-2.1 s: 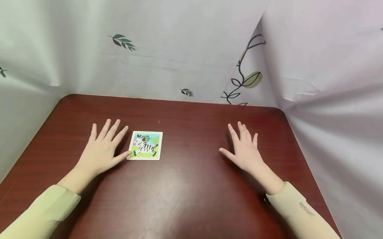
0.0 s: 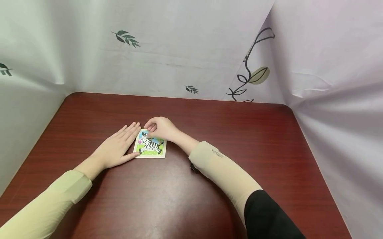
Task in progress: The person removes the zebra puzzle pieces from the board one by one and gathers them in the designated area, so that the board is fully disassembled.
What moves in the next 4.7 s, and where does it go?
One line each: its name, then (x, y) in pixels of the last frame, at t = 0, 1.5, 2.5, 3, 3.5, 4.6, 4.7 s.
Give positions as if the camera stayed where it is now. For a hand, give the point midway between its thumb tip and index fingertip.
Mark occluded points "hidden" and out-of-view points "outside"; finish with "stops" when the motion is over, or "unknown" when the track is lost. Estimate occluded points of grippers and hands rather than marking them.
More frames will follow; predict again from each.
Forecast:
blue puzzle piece with zebra ears: (144, 134) (144, 135) (175, 125) (185, 128) (185, 129) hidden hidden
right hand: (141, 133) (139, 131) (172, 121) (182, 124) (183, 125) (155, 128) (153, 129)

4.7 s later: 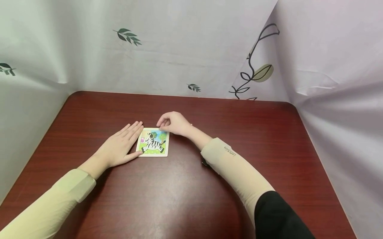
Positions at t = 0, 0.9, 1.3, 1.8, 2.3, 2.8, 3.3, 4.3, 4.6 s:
right hand: (155, 128) (150, 133) (148, 134) stops

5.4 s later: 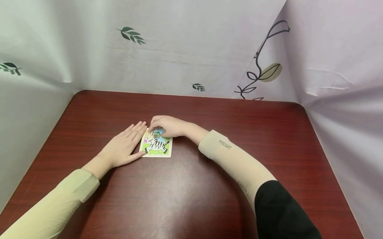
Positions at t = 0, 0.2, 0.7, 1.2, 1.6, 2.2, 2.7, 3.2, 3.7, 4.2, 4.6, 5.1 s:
blue puzzle piece with dark green tree: (158, 132) (158, 132) (158, 132) (158, 133) (158, 133) (158, 132) (170, 127) (195, 127) (206, 128) stops
right hand: (150, 134) (151, 133) (152, 133) (153, 132) (153, 132) (152, 130) (166, 125) (191, 124) (202, 125) (204, 125) (200, 122) (183, 122)

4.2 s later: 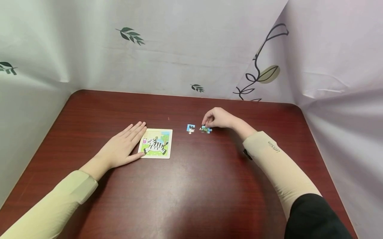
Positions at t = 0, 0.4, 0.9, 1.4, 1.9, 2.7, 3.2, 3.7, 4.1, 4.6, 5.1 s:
blue and light green corner puzzle piece: (165, 135) (165, 135) (165, 135) (165, 135) (165, 135) (166, 136) (166, 135) (166, 135) (166, 134) (180, 130) (201, 127)
right hand: (202, 126) (199, 123) (182, 122) (167, 130) (162, 133) (160, 137) (161, 136) (160, 133) (160, 131) (175, 125) (197, 122)

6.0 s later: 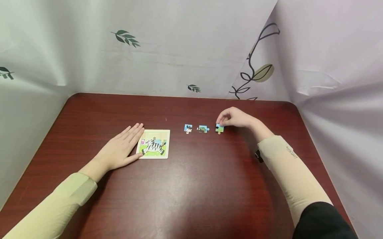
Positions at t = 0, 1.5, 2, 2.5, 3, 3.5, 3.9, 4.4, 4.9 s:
right hand: (217, 125) (213, 123) (192, 123) (167, 131) (155, 138) (146, 141) (143, 142) stops

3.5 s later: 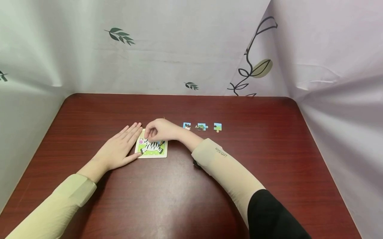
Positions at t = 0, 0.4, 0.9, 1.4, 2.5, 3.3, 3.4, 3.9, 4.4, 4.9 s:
puzzle piece with pink zebra nose: (142, 141) (142, 141) (142, 142) (142, 142) (141, 141) (141, 142) (141, 142) (142, 142) (141, 141) (152, 135)

